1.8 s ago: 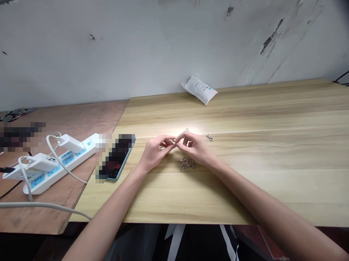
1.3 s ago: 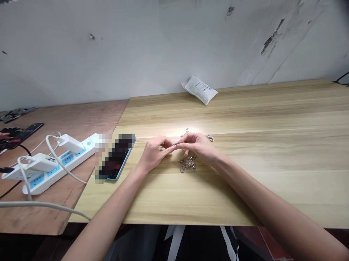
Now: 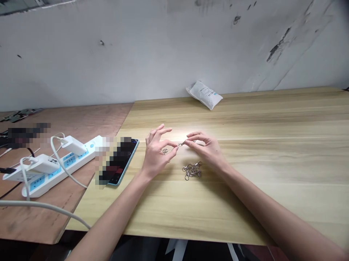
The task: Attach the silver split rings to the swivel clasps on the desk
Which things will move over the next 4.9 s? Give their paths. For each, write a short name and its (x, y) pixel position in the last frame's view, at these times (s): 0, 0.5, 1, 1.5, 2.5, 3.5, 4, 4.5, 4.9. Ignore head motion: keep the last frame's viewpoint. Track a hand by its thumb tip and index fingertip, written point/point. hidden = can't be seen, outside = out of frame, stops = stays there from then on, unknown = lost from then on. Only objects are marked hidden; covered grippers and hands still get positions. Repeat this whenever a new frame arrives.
silver swivel clasp: (183, 144) (180, 146) (180, 147) (184, 149) (196, 163) hidden hidden hidden hidden
silver split ring: hidden hidden hidden hidden (170, 153) (179, 151) stops
left hand: (177, 147)/(177, 149) (179, 147)/(179, 149) (178, 147)/(176, 148) (178, 149)/(177, 151) (170, 153)/(168, 155) (177, 148)/(178, 152) (178, 147)/(179, 149) (180, 152)/(178, 155) (180, 151)/(180, 153)
right hand: (186, 143)/(185, 143) (181, 149)/(176, 150) (181, 150)/(177, 154) (186, 149)/(185, 158) (203, 165)/(202, 168) (182, 151)/(181, 153) (181, 149)/(180, 152) (183, 147)/(182, 151) (187, 149)/(181, 150)

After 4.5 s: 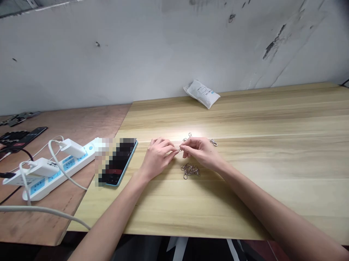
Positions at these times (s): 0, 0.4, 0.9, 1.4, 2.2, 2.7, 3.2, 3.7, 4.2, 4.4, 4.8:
left hand: (178, 152)/(176, 154) (178, 151)/(178, 153) (176, 146)/(177, 147) (179, 150)/(178, 153) (181, 152)/(178, 156) (181, 152)/(178, 158) (181, 152)/(177, 159) stops
right hand: (180, 147)/(180, 150) (185, 149)/(179, 150) (185, 145)/(182, 144) (180, 154)/(179, 156) (179, 154)/(178, 153) (180, 154)/(178, 153) stops

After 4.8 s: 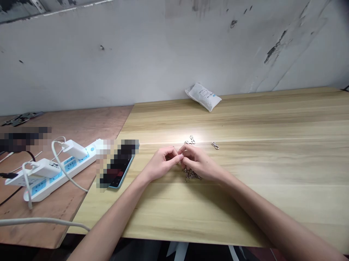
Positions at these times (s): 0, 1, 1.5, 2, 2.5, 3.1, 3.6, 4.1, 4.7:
left hand: (184, 156)/(180, 164) (184, 156)/(179, 164) (182, 153)/(181, 152) (179, 157)/(178, 152) (175, 155)/(176, 159) (176, 151)/(178, 151) (178, 152)/(176, 150) (175, 146)/(176, 148) (176, 147)/(177, 149)
right hand: (182, 159)/(181, 159) (182, 160)/(181, 160) (184, 148)/(182, 148) (184, 147)/(182, 147) (185, 148)/(182, 147) (181, 150)/(177, 149) (181, 154)/(174, 153) (183, 148)/(178, 147) (183, 148)/(178, 148)

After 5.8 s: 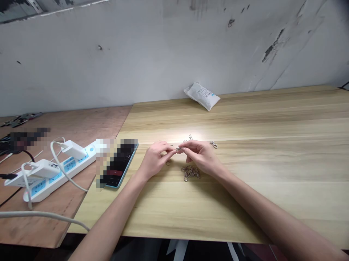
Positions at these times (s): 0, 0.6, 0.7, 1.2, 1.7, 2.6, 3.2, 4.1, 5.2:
left hand: (178, 152)/(177, 155) (175, 150)/(179, 150) (175, 149)/(177, 151) (179, 154)/(175, 159) (179, 152)/(176, 153) (179, 155)/(177, 155) (179, 153)/(178, 155) (179, 154)/(179, 150) (178, 151)/(179, 146)

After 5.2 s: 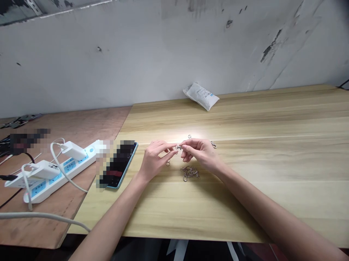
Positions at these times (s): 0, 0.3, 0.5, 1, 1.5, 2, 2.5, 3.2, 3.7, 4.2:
silver swivel clasp: (179, 147) (180, 148) (186, 150) hidden hidden hidden hidden hidden hidden hidden
silver swivel clasp: (190, 137) (190, 137) (190, 137) (190, 137) (190, 137) (190, 137) (190, 138) (190, 139) (189, 142) (182, 148)
left hand: (177, 152)/(178, 146) (177, 151)/(176, 150) (173, 149)/(173, 148) (175, 156)/(177, 154) (180, 157)/(179, 155) (176, 155)/(175, 156) (168, 148)/(168, 149) stops
right hand: (182, 146)/(179, 147) (182, 146)/(180, 149) (188, 151)/(187, 154) (211, 137)/(211, 140) (188, 149)/(187, 150) (197, 140)/(196, 142) (188, 145)/(185, 140) (194, 142)/(191, 136) (191, 141)/(188, 143) (186, 152)/(181, 152)

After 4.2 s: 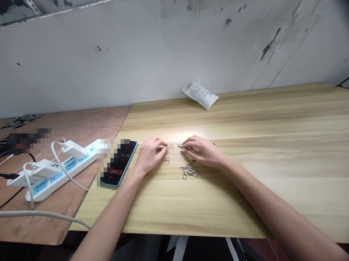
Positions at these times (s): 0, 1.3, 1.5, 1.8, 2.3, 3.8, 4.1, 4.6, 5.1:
silver swivel clasp: hidden (184, 168) (184, 168) (182, 163) (180, 152) (176, 149) (178, 149) (178, 150) (187, 151)
left hand: (166, 148)/(168, 148) (166, 149)/(167, 151) (167, 149)/(167, 151) (167, 149)/(167, 151) (174, 151)/(173, 153) (175, 150)/(174, 150) (176, 150)/(175, 151) (175, 152)/(175, 154) (171, 162)/(168, 159)
right hand: (185, 151)/(180, 151) (193, 149)/(194, 151) (190, 153)/(192, 154) (187, 164)/(186, 165) (185, 154)/(186, 157) (180, 154)/(177, 155) (179, 152)/(177, 154) (182, 150)/(181, 155) (189, 167)/(190, 163)

